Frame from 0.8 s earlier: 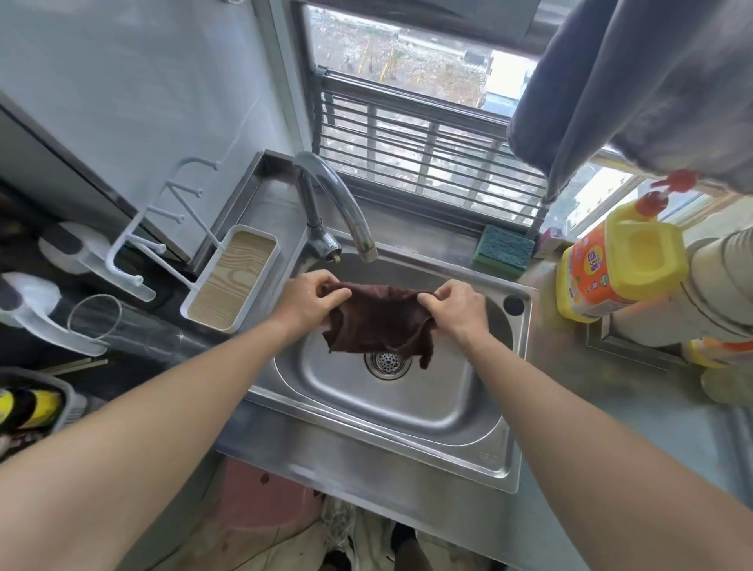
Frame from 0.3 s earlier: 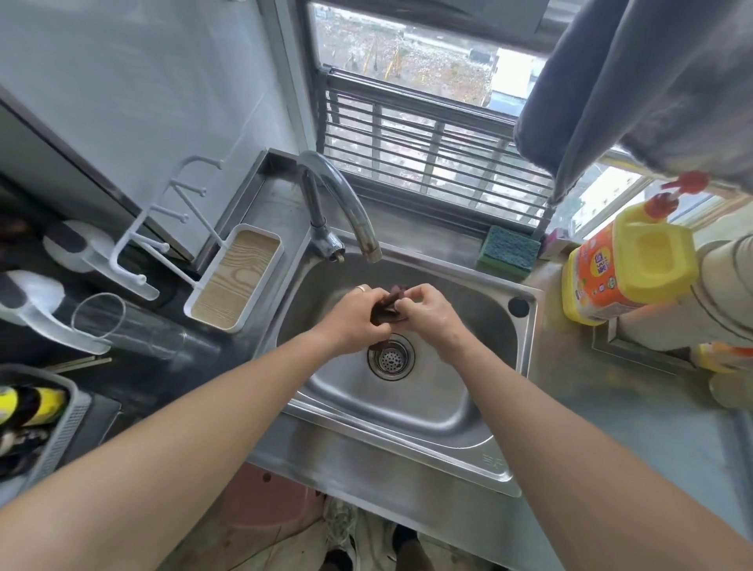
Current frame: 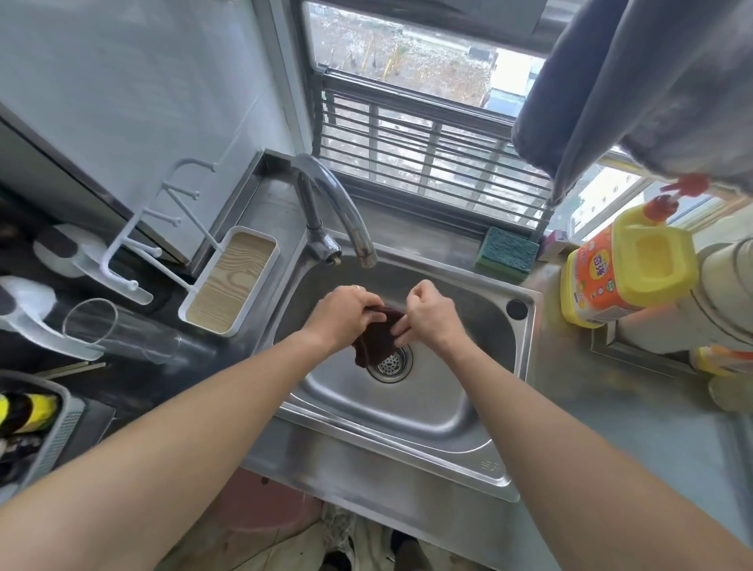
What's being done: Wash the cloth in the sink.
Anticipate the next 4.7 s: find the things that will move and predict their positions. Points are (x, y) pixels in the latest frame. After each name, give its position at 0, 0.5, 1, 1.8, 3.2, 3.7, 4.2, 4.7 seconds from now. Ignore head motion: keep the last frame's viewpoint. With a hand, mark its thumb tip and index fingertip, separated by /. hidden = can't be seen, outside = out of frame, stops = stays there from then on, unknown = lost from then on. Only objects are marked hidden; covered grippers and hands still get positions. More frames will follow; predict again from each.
brown cloth: (378, 337) (374, 322) (373, 316) (371, 324) (383, 318) (378, 329) (380, 320) (422, 230)
left hand: (383, 313)/(384, 308) (366, 303)/(373, 297) (355, 295)/(370, 292) (347, 288)/(361, 285) (359, 314)/(341, 280) (363, 326)/(355, 316) (370, 328)/(364, 321) (405, 236)/(397, 213)
right hand: (414, 300)/(409, 304) (400, 322)/(396, 306) (394, 331)/(388, 319) (394, 340)/(392, 335) (406, 298)/(424, 285) (395, 335)/(399, 337) (399, 327)/(409, 318) (449, 246)/(449, 233)

